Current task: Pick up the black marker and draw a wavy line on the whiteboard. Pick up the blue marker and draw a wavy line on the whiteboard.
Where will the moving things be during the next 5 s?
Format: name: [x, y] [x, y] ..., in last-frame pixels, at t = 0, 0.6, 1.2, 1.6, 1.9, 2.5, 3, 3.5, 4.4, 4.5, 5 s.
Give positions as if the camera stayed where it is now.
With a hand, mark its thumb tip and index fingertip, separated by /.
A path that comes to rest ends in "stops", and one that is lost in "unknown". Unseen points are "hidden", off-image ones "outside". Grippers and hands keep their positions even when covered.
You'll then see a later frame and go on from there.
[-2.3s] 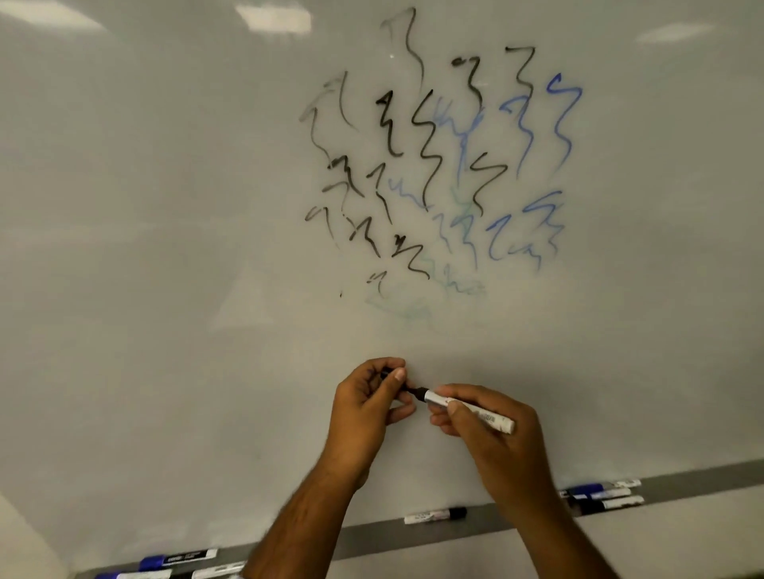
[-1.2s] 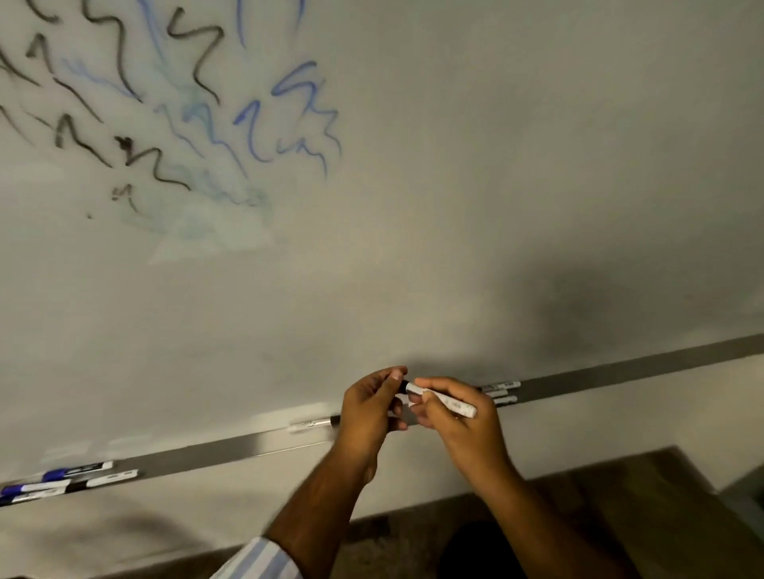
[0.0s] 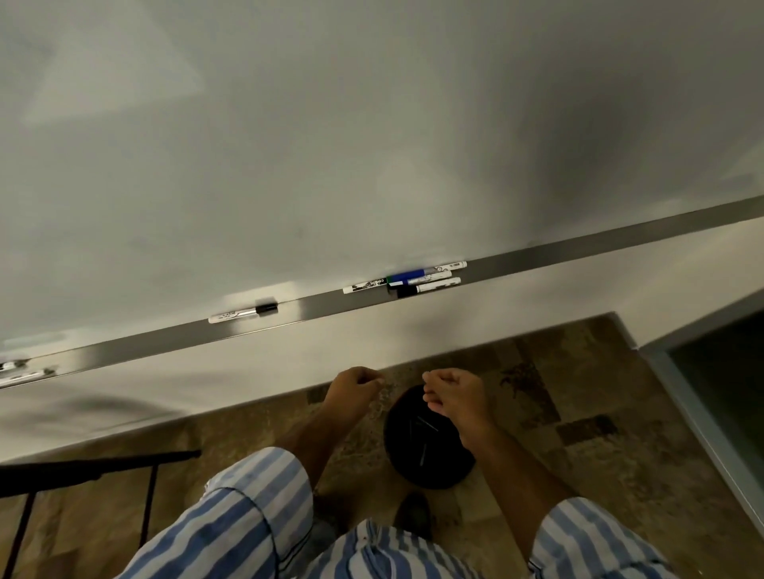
black marker with white barrel: [430, 286] [430, 286] [430, 286] [425, 278] [430, 244] [401, 209] [268, 52] outside hidden hidden outside
left hand: [379, 380]/[383, 380] [381, 308]/[384, 301] [402, 299]/[402, 293] [397, 284]/[398, 281] [395, 253]/[397, 257] [385, 218]/[375, 230] [62, 47]/[71, 18] unknown
right hand: [425, 375]/[428, 379] [413, 298]/[428, 292] [432, 297]/[455, 275] [451, 268]/[453, 263] [431, 239]/[426, 237] [399, 208]/[387, 203] [247, 20]/[207, 7] unknown

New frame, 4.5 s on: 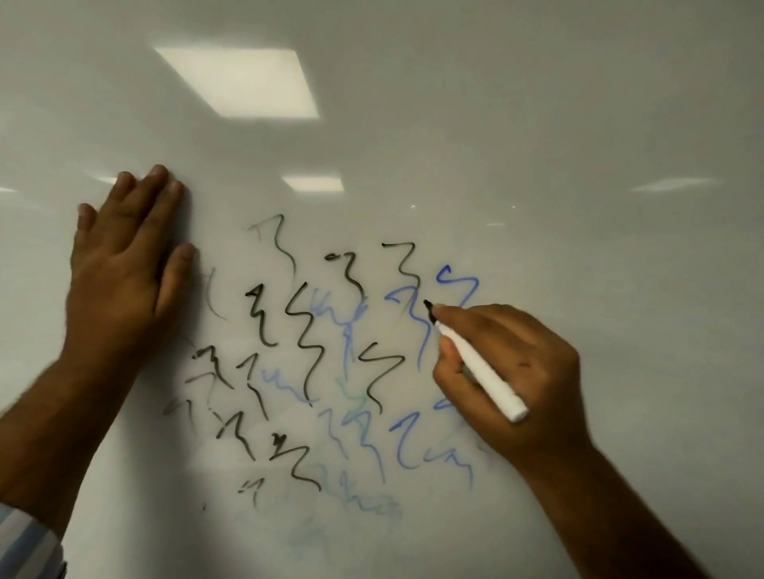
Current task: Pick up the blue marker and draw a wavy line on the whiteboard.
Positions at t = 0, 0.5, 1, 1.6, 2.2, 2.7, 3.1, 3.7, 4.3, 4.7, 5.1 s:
black marker with white barrel: [476, 362] [474, 406] [359, 263] [324, 353] [239, 327] [187, 450] [146, 446] [195, 567] [120, 538] [247, 570] outside
left hand: [176, 243]/[168, 182] [176, 272]/[144, 210] [164, 294]/[133, 234] [138, 305]/[120, 247] [94, 349]/[59, 296] [93, 359]/[58, 305] [87, 385]/[59, 327] [83, 397]/[51, 342] [93, 429]/[54, 373] [94, 443]/[58, 388] [84, 453]/[67, 401]
right hand: [452, 335]/[446, 316] [438, 387]/[433, 373] [337, 244]/[336, 223] [290, 338]/[281, 316] [217, 320]/[226, 287] [154, 429]/[155, 405] [129, 426]/[146, 396] [182, 539]/[199, 506] [123, 505]/[141, 464] [249, 544]/[259, 510] outside/[250, 563]

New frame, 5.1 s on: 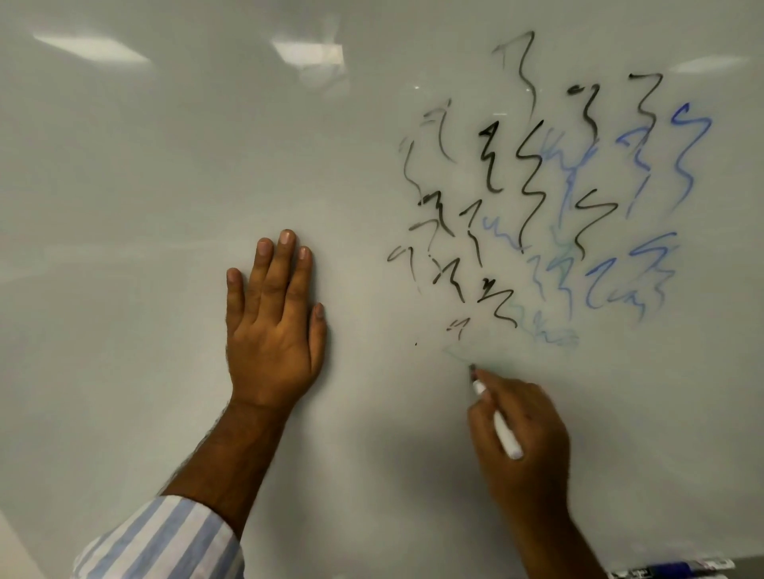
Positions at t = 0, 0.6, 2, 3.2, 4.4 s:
black marker with white barrel: [495, 415] [443, 382] [476, 489] outside hidden
left hand: [304, 299]/[291, 248] [278, 314]/[308, 266] [407, 456]/[414, 408] outside outside
right hand: [486, 394]/[474, 379] [435, 360]/[428, 340] [468, 474]/[452, 470] outside outside

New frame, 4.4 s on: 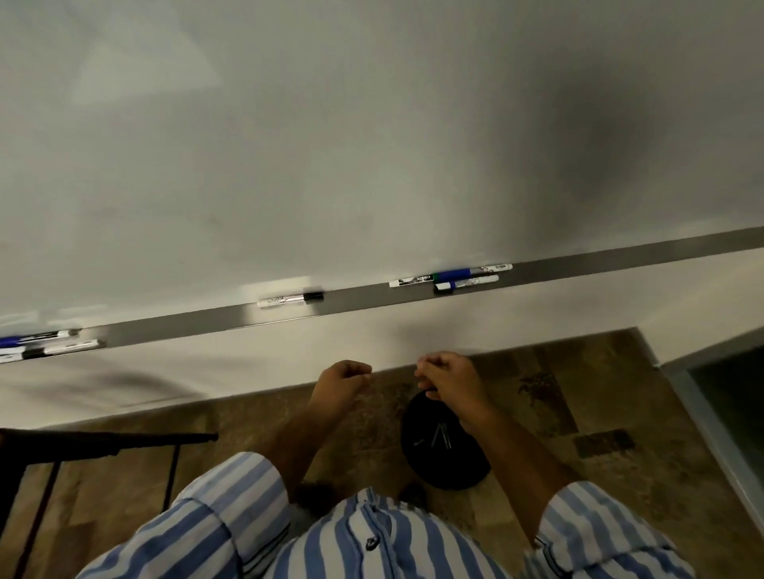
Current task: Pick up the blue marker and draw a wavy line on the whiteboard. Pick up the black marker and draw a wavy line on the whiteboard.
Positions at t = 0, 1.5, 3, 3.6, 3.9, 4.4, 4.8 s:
black marker with printed label: [290, 300] [267, 298] [245, 273] [55, 161] outside outside hidden
left hand: [365, 379]/[367, 373] [239, 306]/[236, 301] [199, 237]/[223, 240] outside outside unknown
right hand: [420, 364]/[417, 366] [281, 289]/[283, 284] [241, 257]/[235, 280] [3, 142]/outside outside unknown

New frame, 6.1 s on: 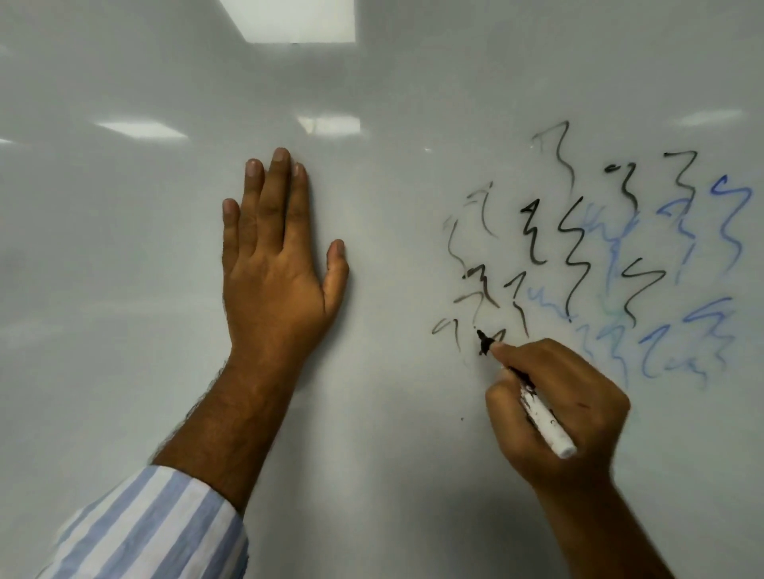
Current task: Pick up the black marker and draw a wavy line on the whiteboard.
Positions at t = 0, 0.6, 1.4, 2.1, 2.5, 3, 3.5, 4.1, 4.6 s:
black marker with printed label: [528, 395] [498, 491] [552, 426] [548, 469] [435, 451] [505, 456] [472, 465] [496, 511] outside
left hand: [329, 238]/[283, 168] [374, 307]/[333, 248] [369, 323]/[332, 269] [361, 339]/[328, 287] [342, 354]/[329, 298] [310, 364]/[332, 323] [384, 394]/[369, 382] [430, 453]/[432, 443] [612, 518]/[607, 520]
right hand: [513, 360]/[496, 358] [487, 448]/[472, 440] [543, 406]/[534, 392] [522, 450]/[513, 425] [432, 429]/[425, 400] [487, 441]/[479, 418] [455, 469]/[449, 443] [477, 517]/[473, 485] [659, 558]/[650, 548]

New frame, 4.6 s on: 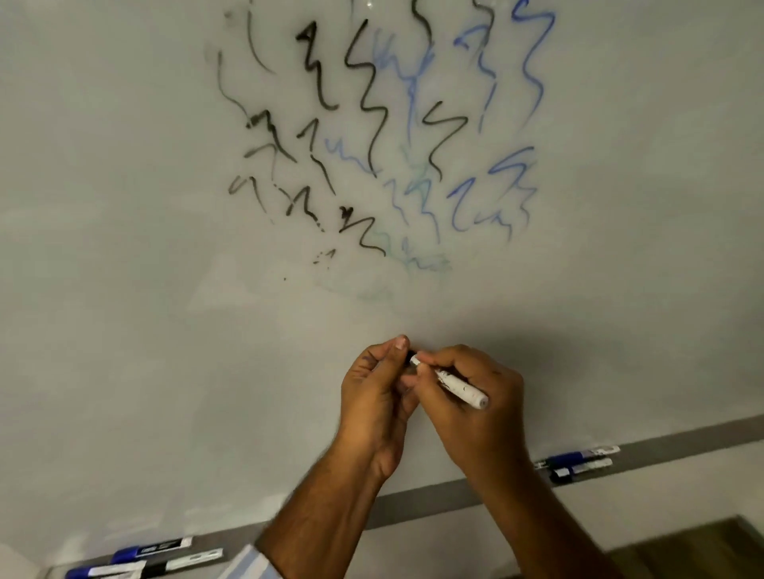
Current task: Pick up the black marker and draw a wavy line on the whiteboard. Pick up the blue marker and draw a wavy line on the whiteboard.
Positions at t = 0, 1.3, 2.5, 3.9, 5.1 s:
black marker with printed label: [448, 380] outside hidden hidden hidden
blue marker with white barrel: [581, 469] [581, 469] [586, 472] [494, 441] [381, 242]
left hand: [401, 345]/[408, 349] [584, 557]/[584, 556] [562, 477]/[562, 473] [487, 451]/[489, 458] [134, 175]/[171, 130]
right hand: [421, 367]/[419, 361] outside [599, 473]/[603, 456] [490, 446]/[483, 442] [369, 231]/[347, 216]

